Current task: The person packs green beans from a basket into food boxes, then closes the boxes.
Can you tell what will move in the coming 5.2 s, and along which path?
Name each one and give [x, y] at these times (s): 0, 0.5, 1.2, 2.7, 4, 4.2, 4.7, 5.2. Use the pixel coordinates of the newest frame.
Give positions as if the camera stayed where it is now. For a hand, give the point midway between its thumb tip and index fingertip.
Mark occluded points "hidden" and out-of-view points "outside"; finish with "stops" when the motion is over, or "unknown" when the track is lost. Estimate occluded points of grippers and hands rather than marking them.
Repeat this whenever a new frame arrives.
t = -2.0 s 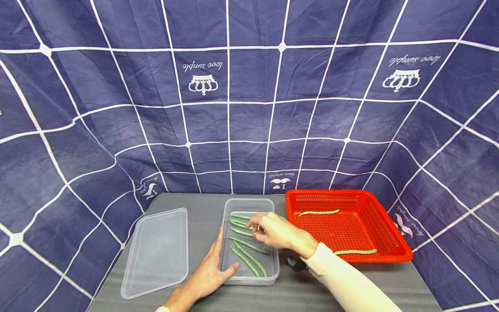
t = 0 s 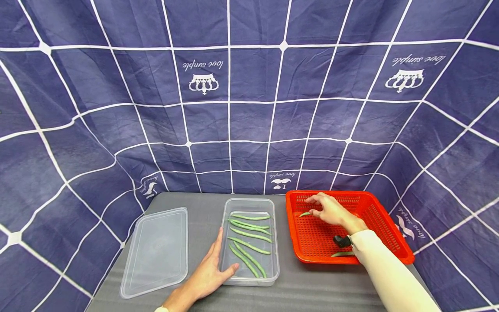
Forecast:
right hand: [306, 210] [309, 214] [310, 224] [316, 224] [310, 214] [310, 213] [308, 210] [302, 209]

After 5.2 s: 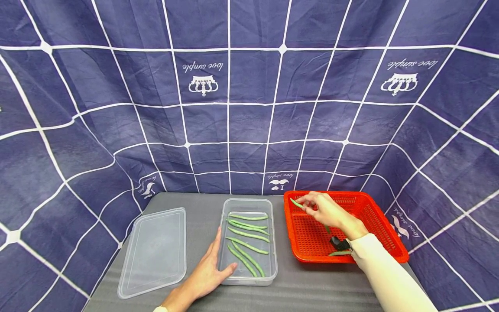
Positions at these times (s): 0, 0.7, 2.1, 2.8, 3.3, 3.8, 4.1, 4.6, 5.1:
green bean: [311, 212] [306, 216] [285, 221] [272, 226] [262, 231] [255, 239] [252, 245] [251, 253] [246, 263]
right hand: [300, 209] [292, 210] [271, 218] [257, 225] [246, 233] [239, 241] [236, 246] [235, 255] [236, 259]

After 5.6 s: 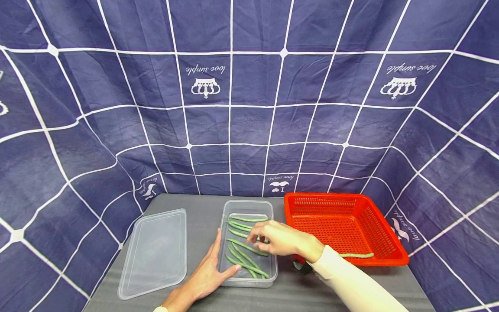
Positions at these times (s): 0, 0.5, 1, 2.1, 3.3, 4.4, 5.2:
green bean: [352, 255] [352, 255] [352, 255] [352, 255] [352, 255] [346, 254] [331, 244]
right hand: [249, 249] [271, 234] [292, 226] [321, 254] [322, 259] [338, 259] [328, 248]

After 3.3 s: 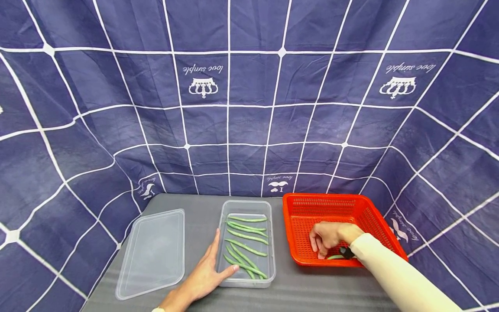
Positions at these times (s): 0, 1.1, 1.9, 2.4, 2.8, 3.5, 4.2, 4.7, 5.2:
green bean: [342, 257] [343, 258] [328, 247] [329, 243] [321, 234] [299, 216] [263, 206] [251, 203] [247, 204]
right hand: [320, 260] [337, 260] [327, 249] [328, 243] [317, 235] [296, 218] [259, 209] [246, 207] [242, 206]

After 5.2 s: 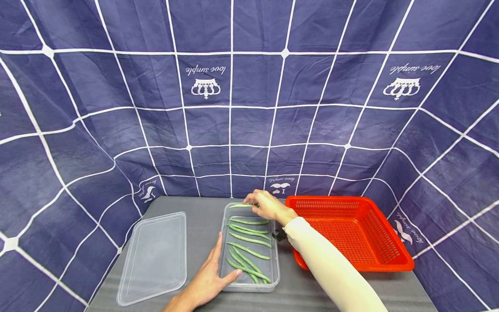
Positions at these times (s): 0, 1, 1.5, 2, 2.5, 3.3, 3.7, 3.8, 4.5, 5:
green bean: [250, 206] [250, 213] stops
clear plastic box lid: [154, 257] [154, 257] [154, 257] [154, 257] [154, 257] [159, 250] [161, 235] [161, 232] [170, 205] [188, 193]
left hand: [228, 255] [217, 250] [178, 236] [144, 241] [135, 251] [136, 240] [129, 229] [127, 227] [134, 208] [154, 200]
right hand: [245, 208] [226, 214] [200, 226] [179, 241] [171, 252] [174, 247] [183, 230] [184, 227] [199, 200] [221, 189]

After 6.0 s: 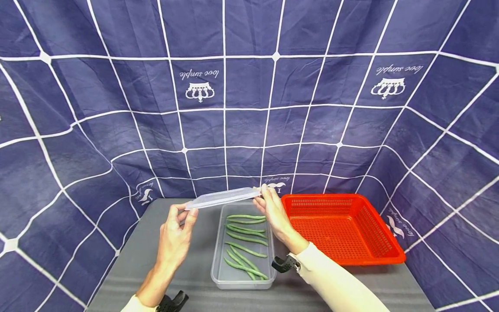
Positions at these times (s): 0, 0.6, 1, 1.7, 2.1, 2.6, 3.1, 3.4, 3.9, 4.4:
clear plastic box lid: [224, 198] [240, 210] [244, 220] [245, 237] [245, 239] stops
left hand: [189, 210] [210, 224] [216, 236] [219, 257] [218, 261] [219, 257] [224, 224] [229, 215] stops
right hand: [257, 190] [265, 206] [267, 221] [269, 241] [268, 247] [267, 246] [258, 219] [253, 212] stops

